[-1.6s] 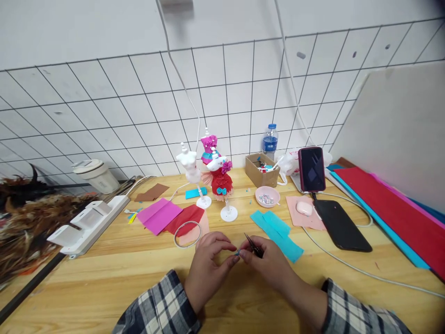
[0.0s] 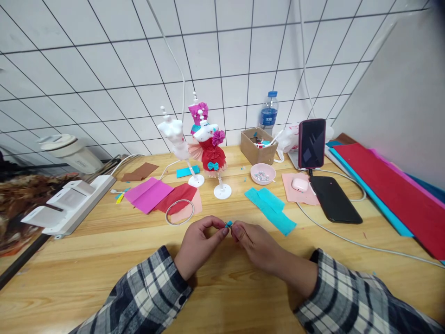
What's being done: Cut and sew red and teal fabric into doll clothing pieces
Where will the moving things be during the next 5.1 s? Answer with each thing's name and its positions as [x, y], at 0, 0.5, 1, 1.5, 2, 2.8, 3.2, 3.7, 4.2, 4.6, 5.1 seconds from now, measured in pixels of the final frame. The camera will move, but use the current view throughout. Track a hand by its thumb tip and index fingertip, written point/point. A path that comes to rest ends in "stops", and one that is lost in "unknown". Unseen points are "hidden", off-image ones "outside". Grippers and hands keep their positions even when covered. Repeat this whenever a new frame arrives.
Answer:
black thread snips: hidden hidden [246, 219] [255, 216] stops
left hand: [227, 230]/[225, 230] [228, 229]/[226, 229] [227, 230]/[218, 213] [233, 235]/[227, 232] [230, 232]/[231, 231] [231, 232]/[230, 231] [230, 229]/[229, 230] [228, 226]/[227, 229] [230, 229]/[228, 232] stops
right hand: [233, 226]/[237, 243] [233, 224]/[239, 242] [244, 222]/[240, 211] [233, 232]/[232, 232] [237, 234]/[236, 234] [235, 234]/[235, 234] [236, 232]/[231, 224] [235, 230]/[237, 232] [234, 232]/[234, 233] [234, 226]/[237, 226] [235, 223]/[237, 222]

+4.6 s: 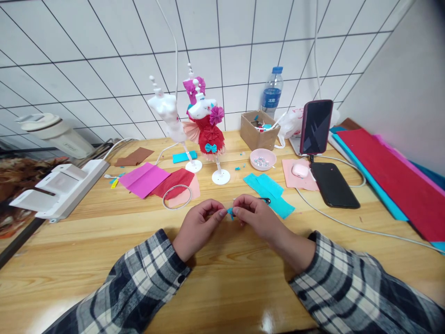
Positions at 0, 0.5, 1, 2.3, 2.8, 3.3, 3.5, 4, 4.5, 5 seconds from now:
left hand: [227, 211]/[224, 214] [227, 209]/[226, 217] [230, 216]/[229, 220] [229, 219]/[224, 223] [230, 218]/[227, 222] [230, 216]/[226, 218] [228, 215]/[224, 220] [229, 217]/[226, 221] [223, 214]/[224, 215] [214, 221]/[223, 220]
right hand: [232, 210]/[235, 210] [233, 207]/[235, 207] [232, 209]/[231, 206] [230, 220]/[230, 221] [230, 217]/[230, 218] [231, 214]/[230, 216] [230, 212]/[230, 214] [229, 211]/[229, 211] [236, 214]/[229, 213] [235, 224]/[232, 222]

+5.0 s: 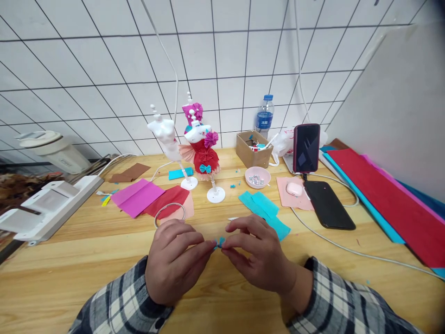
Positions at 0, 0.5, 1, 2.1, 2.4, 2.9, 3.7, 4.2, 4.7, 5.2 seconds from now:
small teal fabric bow: [219, 243] [219, 251] [221, 253] [229, 236] [230, 241] [224, 245] stops
narrow teal fabric strip: [233, 186] [233, 186] [233, 186] [233, 186] [233, 186] [233, 186] [231, 192] [209, 227] [212, 229] [212, 225]
left hand: [207, 246]/[216, 246] [211, 248]/[215, 252] [210, 251]/[215, 252] [189, 225]/[186, 221] [197, 227]/[197, 227] [200, 227]/[200, 229] [202, 224]/[203, 227] [207, 228]/[206, 225] [205, 226]/[204, 227] [203, 222]/[202, 224]
right hand: [229, 250]/[225, 248] [227, 254]/[223, 251] [226, 254]/[226, 251] [237, 232]/[235, 233] [235, 235]/[233, 239] [255, 203]/[253, 203] [236, 190]/[234, 191] [213, 228]/[212, 229] [224, 232]/[221, 232] [223, 224]/[223, 227]

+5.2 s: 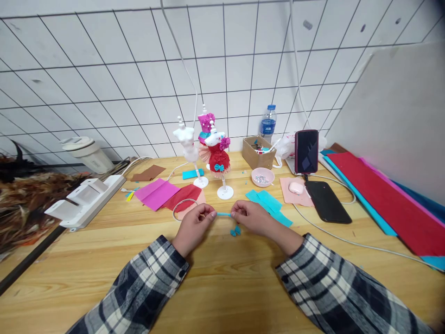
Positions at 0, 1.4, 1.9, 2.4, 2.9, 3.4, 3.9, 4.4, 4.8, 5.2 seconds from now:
black thread snips: hidden [243, 215] [235, 211] [226, 220] [226, 221] [227, 222] [238, 211] [235, 219] [234, 217] [242, 207]
narrow teal fabric strip: [224, 215] [217, 209] [214, 207] [219, 212] [220, 213] [224, 214] [223, 218] [227, 216] [230, 229] [223, 219]
left hand: [216, 212]/[214, 215] [217, 212]/[219, 216] [216, 214]/[216, 204] [221, 220]/[220, 205] [222, 221]/[222, 206] [224, 223]/[226, 208] [227, 221]/[215, 198] [225, 229]/[230, 226] [228, 234]/[233, 231] [224, 222]/[223, 223]
right hand: [233, 215]/[232, 218] [244, 210]/[245, 205] [236, 213]/[239, 213] [228, 216]/[229, 229] [229, 216]/[229, 232] [226, 215]/[227, 230] [225, 221]/[226, 219] [230, 226]/[230, 228] [231, 224]/[230, 226] [231, 210]/[229, 205]

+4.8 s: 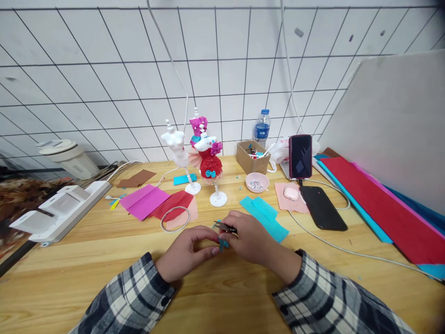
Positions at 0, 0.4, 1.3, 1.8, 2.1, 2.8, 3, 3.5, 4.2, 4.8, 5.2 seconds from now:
black thread snips: [227, 227] [235, 217] [227, 224] [225, 224] [226, 226] [218, 223] [214, 228] stops
narrow teal fabric strip: [222, 242] [214, 231] [215, 224] [215, 225] [213, 224] [202, 219] [203, 219] [204, 221] stops
left hand: [220, 248]/[225, 244] [215, 234]/[214, 235] [204, 222]/[210, 218] [218, 231]/[220, 228] [217, 232]/[218, 229] [204, 223]/[204, 221] [206, 224]/[206, 222] [208, 225]/[207, 225] [210, 227]/[209, 227] [209, 226]/[207, 226] [211, 228]/[211, 228]
right hand: [223, 236]/[222, 237] [223, 220]/[221, 214] [217, 227]/[217, 230] [218, 228]/[217, 231] [218, 229]/[218, 232] [223, 220]/[219, 236] [217, 229]/[218, 246] stops

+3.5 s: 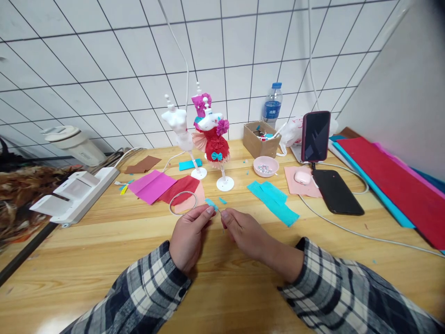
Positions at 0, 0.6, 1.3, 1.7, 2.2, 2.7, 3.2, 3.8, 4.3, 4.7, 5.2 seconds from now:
black thread snips: [220, 212] [219, 213] [221, 212] [220, 212] [220, 211] [220, 212] [220, 212] [219, 211] [243, 197] [236, 202] [229, 205]
left hand: [215, 208]/[214, 208] [217, 210]/[216, 210] [216, 209]/[214, 209] [218, 211]/[218, 211] [216, 212]/[216, 213] [219, 214]/[217, 217] [220, 215]/[218, 217] [216, 211]/[217, 212] [210, 206]/[208, 203] [211, 201]/[214, 200] [205, 205]/[210, 203]
right hand: [223, 212]/[226, 229] [222, 212]/[226, 229] [225, 210]/[228, 230] [224, 211]/[228, 230] [222, 212]/[227, 228] [221, 214]/[225, 227] [221, 214]/[226, 228] [222, 214]/[226, 227] [234, 199]/[240, 206] [231, 208]/[232, 210] [224, 206]/[220, 221]

